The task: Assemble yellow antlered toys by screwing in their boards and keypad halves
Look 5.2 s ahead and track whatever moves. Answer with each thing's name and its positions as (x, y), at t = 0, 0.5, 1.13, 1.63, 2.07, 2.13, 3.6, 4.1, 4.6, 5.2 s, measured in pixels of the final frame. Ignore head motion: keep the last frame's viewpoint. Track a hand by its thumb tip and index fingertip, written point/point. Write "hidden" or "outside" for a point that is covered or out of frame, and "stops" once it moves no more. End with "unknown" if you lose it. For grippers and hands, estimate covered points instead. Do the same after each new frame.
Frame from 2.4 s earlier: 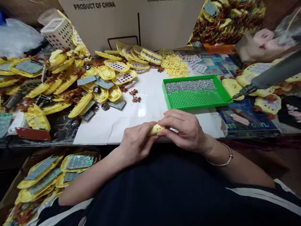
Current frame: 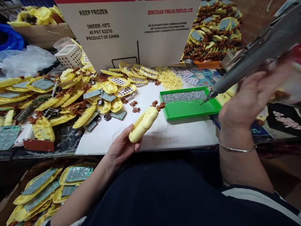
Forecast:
yellow antlered toy: (144, 124) (139, 128) (157, 126) (156, 126) (158, 126) (158, 126) (157, 127) (155, 130) (159, 127) (156, 130)
grey electric screwdriver: (259, 53) (239, 51) (199, 75) (197, 73) (196, 71) (194, 70) hidden (198, 66) (197, 67) (199, 74)
left hand: (137, 125)/(140, 127) (136, 125)/(141, 121) (159, 116)/(160, 119) (159, 115)/(158, 118) (161, 115)/(159, 116) (162, 116)/(159, 116) (161, 116)/(159, 116) (159, 117)/(146, 107) (168, 118)/(170, 117) (164, 122)/(167, 121)
right hand: (257, 72)/(199, 76) (205, 77)/(201, 69) (192, 85)/(188, 80) (182, 90)/(184, 83) (191, 76)/(193, 73) (193, 71)/(194, 70) unknown

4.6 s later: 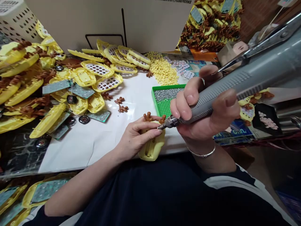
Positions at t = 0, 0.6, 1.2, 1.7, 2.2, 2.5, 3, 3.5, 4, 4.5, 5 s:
yellow antlered toy: (152, 141) (148, 143) (148, 145) (152, 148) (151, 153) (153, 153) (153, 157) (154, 159) (157, 163) (155, 142) (149, 123)
grey electric screwdriver: (254, 77) hidden hidden hidden hidden hidden hidden hidden hidden (274, 41) (267, 63)
left hand: (164, 130)/(166, 129) (158, 132)/(162, 131) (158, 133)/(164, 134) (161, 137)/(160, 121) (154, 132)/(161, 124) (152, 145)/(162, 125) (153, 148)/(164, 127) (159, 146)/(164, 129) (165, 150)/(161, 121) (158, 138)/(160, 130) (152, 122)/(150, 112)

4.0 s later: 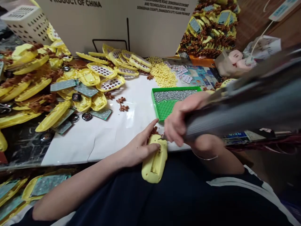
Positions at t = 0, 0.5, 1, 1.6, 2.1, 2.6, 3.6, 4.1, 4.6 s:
yellow antlered toy: (155, 158) (153, 138) (148, 121) (145, 117) (142, 121) (147, 124) (144, 123) (142, 117) (143, 118)
grey electric screwdriver: hidden (253, 51) (251, 69) (248, 94) (242, 100) (235, 87) (223, 93) (219, 103) (233, 105)
left hand: (162, 146)/(160, 120) (156, 134)/(159, 128) (151, 120)/(150, 111) (149, 119)/(143, 104) (149, 123)/(140, 107) (154, 130)/(152, 124) (146, 126)/(143, 109) (148, 120)/(130, 99) (150, 120)/(136, 103)
right hand: (200, 149)/(193, 118) (199, 79)/(200, 69) (202, 90)/(206, 82) (222, 100)/(212, 83) (210, 112)/(211, 91) (207, 84)/(202, 78) unknown

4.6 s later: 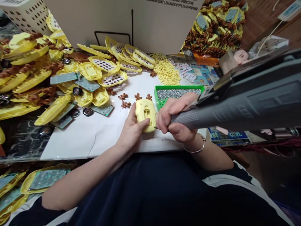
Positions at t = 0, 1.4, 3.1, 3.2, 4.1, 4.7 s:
yellow antlered toy: (146, 115) (141, 112) (145, 110) (147, 110) (200, 140) (257, 83)
grey electric screwdriver: (249, 104) (258, 59) hidden hidden hidden hidden
left hand: (154, 118)/(138, 99) (154, 108)/(148, 101) (149, 110)/(147, 107) (150, 110)/(148, 108) (175, 153)/(185, 132) (153, 123)/(154, 119)
right hand: (168, 124)/(164, 112) (215, 72)/(216, 69) unknown

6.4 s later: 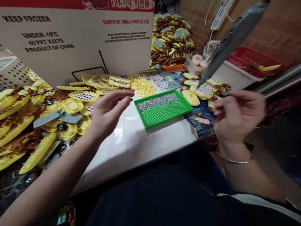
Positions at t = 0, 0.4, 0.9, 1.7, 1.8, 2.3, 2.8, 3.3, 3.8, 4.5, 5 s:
green screw tray: (162, 108) (163, 111) (146, 127) (146, 126) (147, 124) (145, 128) (142, 124) (142, 125) (149, 121) (160, 103) (159, 102)
left hand: (132, 99)/(136, 94) (138, 105)/(139, 109) (120, 127)/(122, 130) (132, 142)/(134, 133) (130, 137)/(132, 132) (126, 133)/(123, 135) (121, 117)/(117, 122) (121, 122)/(116, 126) (138, 132)/(132, 137) (157, 118)/(157, 117) (68, 109)/(73, 110)
right hand: (217, 103)/(217, 101) (171, 130)/(166, 125) (155, 150)/(154, 148) (161, 115)/(151, 110) (160, 112)/(151, 108) (136, 120)/(129, 109) (132, 111)/(122, 106) (131, 113)/(122, 108) (140, 104)/(137, 106) (149, 92)/(146, 96) (124, 95)/(121, 98)

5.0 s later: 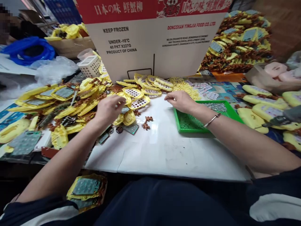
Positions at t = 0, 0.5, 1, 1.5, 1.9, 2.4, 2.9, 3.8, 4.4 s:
yellow shell with wired circuit board: (124, 98) (124, 98) (124, 98) (122, 97) (125, 99) (125, 97) (124, 85) (156, 151) (153, 156)
left hand: (124, 102)/(126, 104) (113, 99)/(112, 102) (97, 99)/(96, 104) (104, 101)/(104, 105) (110, 109)/(113, 104) (111, 108)/(114, 107) (105, 111)/(109, 110) (159, 155)/(160, 147) (152, 138)/(159, 139)
right hand: (167, 99)/(163, 101) (128, 100)/(127, 103) (111, 115)/(111, 117) (112, 95)/(110, 93) (121, 97)/(119, 98) (123, 101)/(124, 102) (121, 74)/(123, 79) (188, 152)/(184, 154) (160, 155)/(155, 151)

